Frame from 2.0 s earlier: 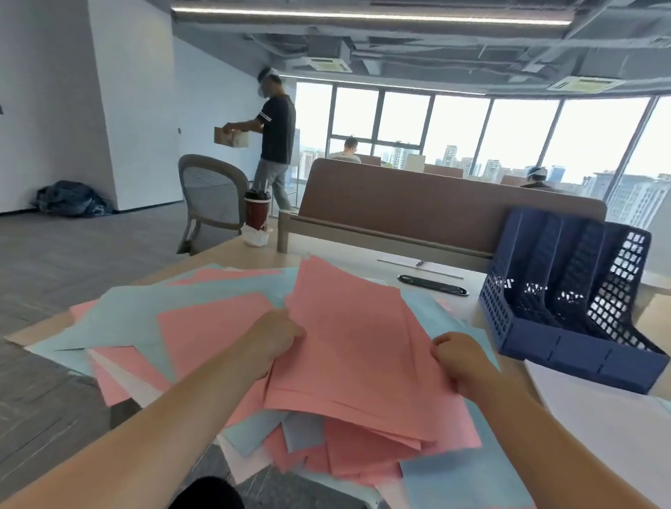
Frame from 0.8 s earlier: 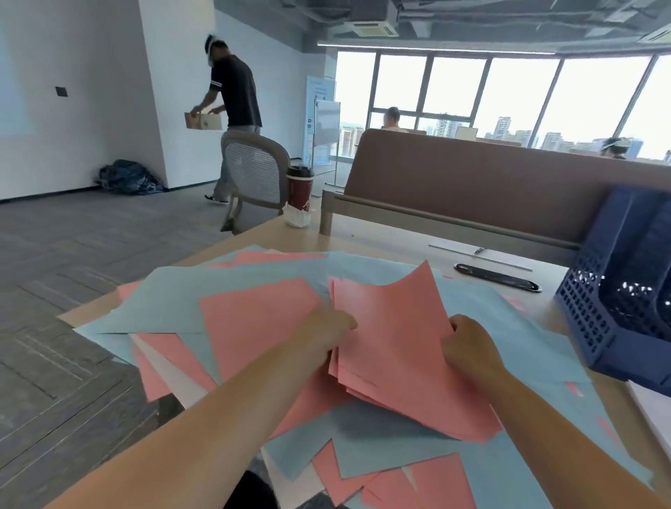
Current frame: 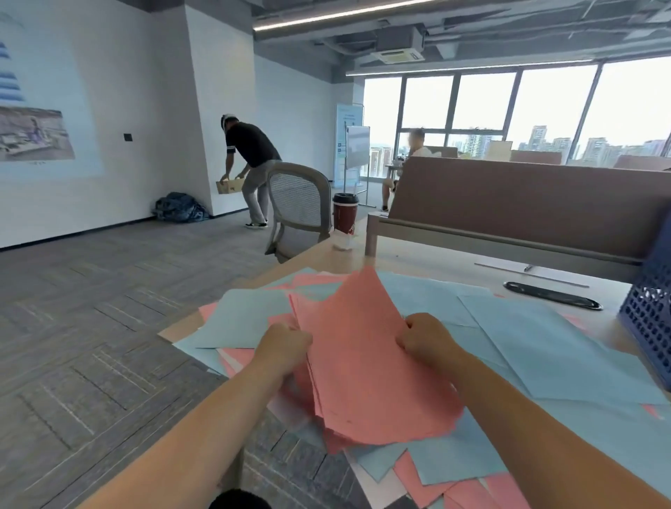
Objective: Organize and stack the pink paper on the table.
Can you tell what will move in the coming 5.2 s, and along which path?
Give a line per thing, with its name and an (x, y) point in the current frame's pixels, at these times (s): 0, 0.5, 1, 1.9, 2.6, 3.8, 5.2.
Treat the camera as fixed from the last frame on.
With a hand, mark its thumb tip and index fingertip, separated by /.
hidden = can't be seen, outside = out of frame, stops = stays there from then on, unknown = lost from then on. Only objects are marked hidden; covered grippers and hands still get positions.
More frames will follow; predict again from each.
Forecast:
stack of pink paper sheets: (367, 362) (356, 365) (388, 276) (417, 274) (420, 278) outside hidden
left hand: (313, 339)/(315, 348) (304, 335)/(296, 337) (323, 283)/(338, 262) (373, 264)/(370, 257) (385, 298)/(385, 293) outside outside
right hand: (405, 337)/(405, 346) (394, 338)/(392, 338) (440, 300)/(425, 283) (450, 283)/(449, 278) (450, 314)/(446, 307) outside unknown

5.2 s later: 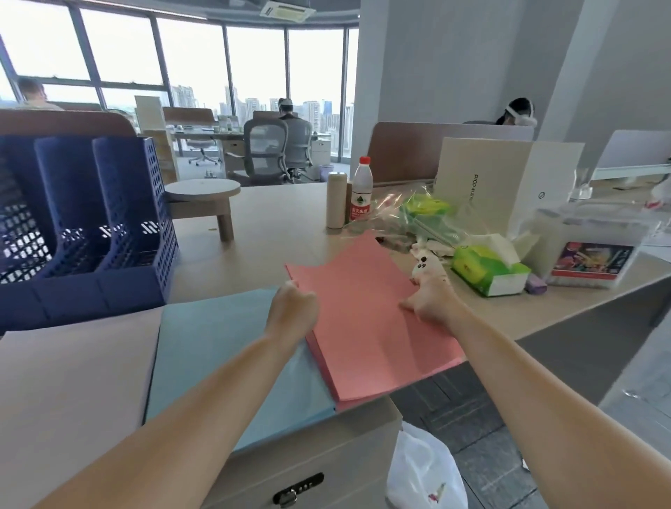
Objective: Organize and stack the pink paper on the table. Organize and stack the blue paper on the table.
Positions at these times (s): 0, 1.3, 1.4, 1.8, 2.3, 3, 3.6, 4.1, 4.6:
stack of pink paper sheets: (369, 323) (357, 336) stops
left hand: (308, 300)/(298, 287) (309, 295)/(310, 285) (288, 291)/(291, 281) (41, 318)/(56, 312) outside outside outside outside outside
right hand: (399, 302)/(405, 285) (374, 294)/(377, 281) (333, 289)/(339, 274) (93, 303)/(108, 282) outside outside outside outside outside

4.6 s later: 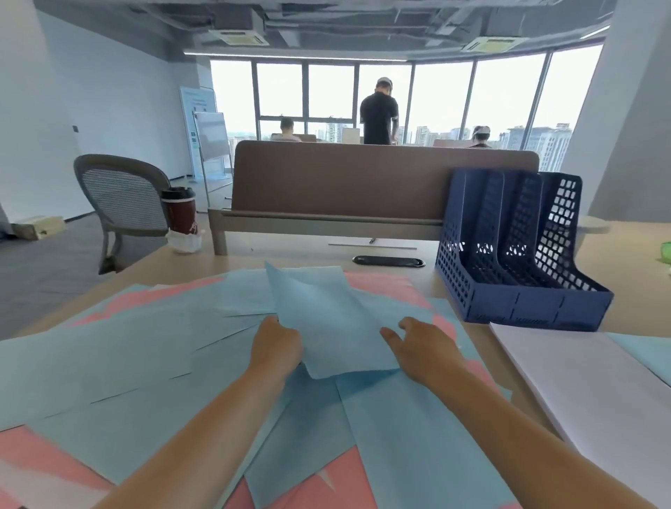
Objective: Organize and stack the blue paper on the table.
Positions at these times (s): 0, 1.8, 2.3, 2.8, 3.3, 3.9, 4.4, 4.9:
stack of blue paper sheets: (333, 325) (394, 365) (393, 365) (402, 371) (426, 391) (385, 297) (327, 287) (303, 281)
left hand: (294, 337)/(305, 328) (335, 366)/(342, 366) (349, 376)/(349, 371) (357, 378)/(352, 377) (376, 405)/(383, 397) (325, 299)/(334, 269) (258, 283)/(259, 263) (231, 299)/(227, 287)

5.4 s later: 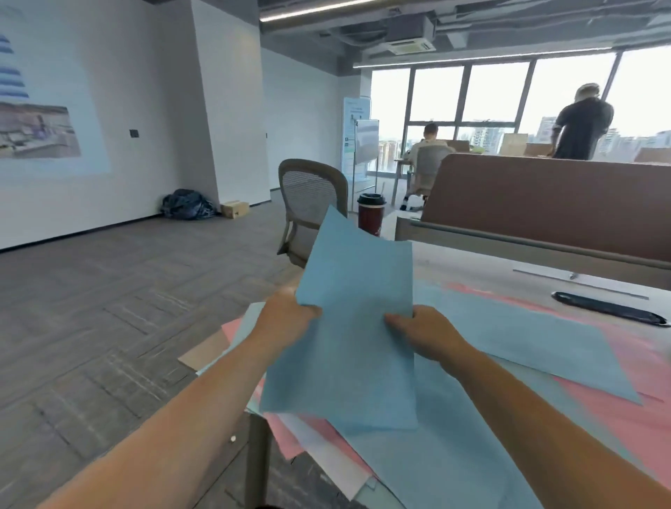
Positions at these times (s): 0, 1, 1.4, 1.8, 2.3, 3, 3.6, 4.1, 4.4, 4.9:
stack of blue paper sheets: (351, 327) (334, 355) (332, 354) (334, 349) (371, 363) (434, 363) (479, 365) (502, 363) (500, 349) (494, 342)
left hand: (313, 311)/(314, 312) (291, 332)/(296, 336) (293, 336)/(295, 341) (295, 333)/(295, 338) (339, 339)/(343, 326) (395, 340)/(403, 328) (442, 337)/(448, 334) (464, 329)/(470, 329) (455, 318)/(466, 316) (445, 312)/(455, 309)
right hand: (386, 318)/(384, 325) (387, 324)/(390, 326) (377, 309)/(380, 311) (405, 329)/(402, 330) (456, 332)/(448, 337) (508, 327)/(512, 331) (519, 350)/(529, 349) (540, 347)/(553, 348) (571, 345)/(556, 336) (553, 327)/(555, 325)

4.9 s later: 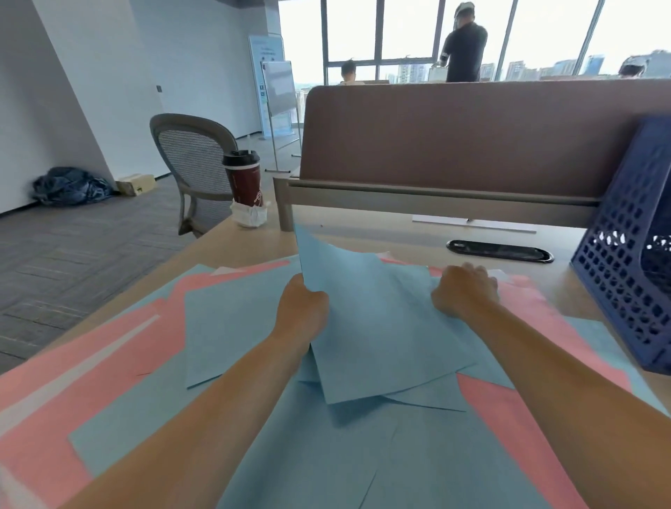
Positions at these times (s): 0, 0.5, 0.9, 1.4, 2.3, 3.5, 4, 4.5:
stack of blue paper sheets: (377, 323) (389, 334) (383, 331) (385, 327) (358, 356) (308, 308) (154, 420) outside
left hand: (317, 298)/(332, 290) (323, 310)/(334, 306) (321, 311)/(332, 303) (313, 318)/(319, 304) (292, 358)/(289, 348) (213, 333)/(215, 351) (27, 450)/(45, 426) outside
right hand: (447, 287)/(451, 282) (445, 287)/(454, 283) (448, 293)/(452, 285) (460, 297)/(455, 302) (432, 353)/(414, 347) (389, 318)/(379, 309) (255, 394)/(246, 396) (162, 433)/(179, 410)

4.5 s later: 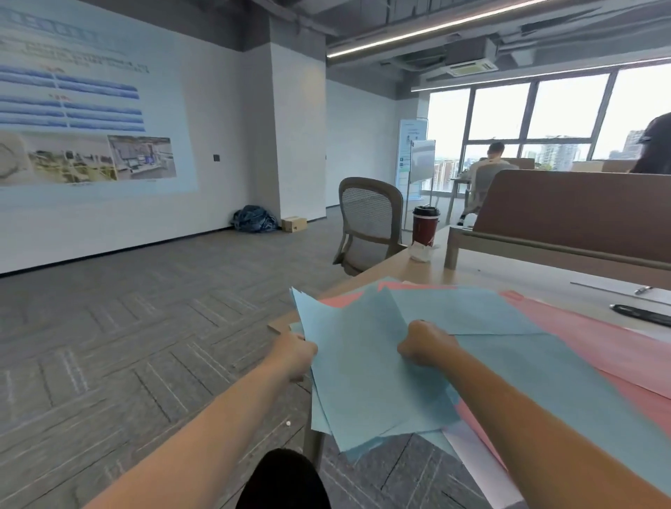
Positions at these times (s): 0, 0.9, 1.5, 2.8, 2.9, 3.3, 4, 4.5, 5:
stack of blue paper sheets: (367, 367) (406, 316) (417, 311) (443, 314) (445, 311) (491, 345) (541, 392) (551, 339) (571, 317)
left hand: (311, 351)/(318, 354) (371, 317)/(372, 313) (382, 308)/(391, 301) (399, 306)/(410, 300) (399, 304)/(410, 298) (446, 350)/(456, 337) (475, 358)/(481, 358) (483, 323)/(500, 303) (520, 262)/(520, 256)
right hand: (410, 346)/(411, 342) (451, 315)/(451, 310) (464, 316)/(476, 342) (486, 326)/(504, 324) (498, 329)/(516, 337) (547, 337)/(576, 357) (590, 382)/(609, 394) (616, 361)/(607, 352) (632, 305)/(625, 291)

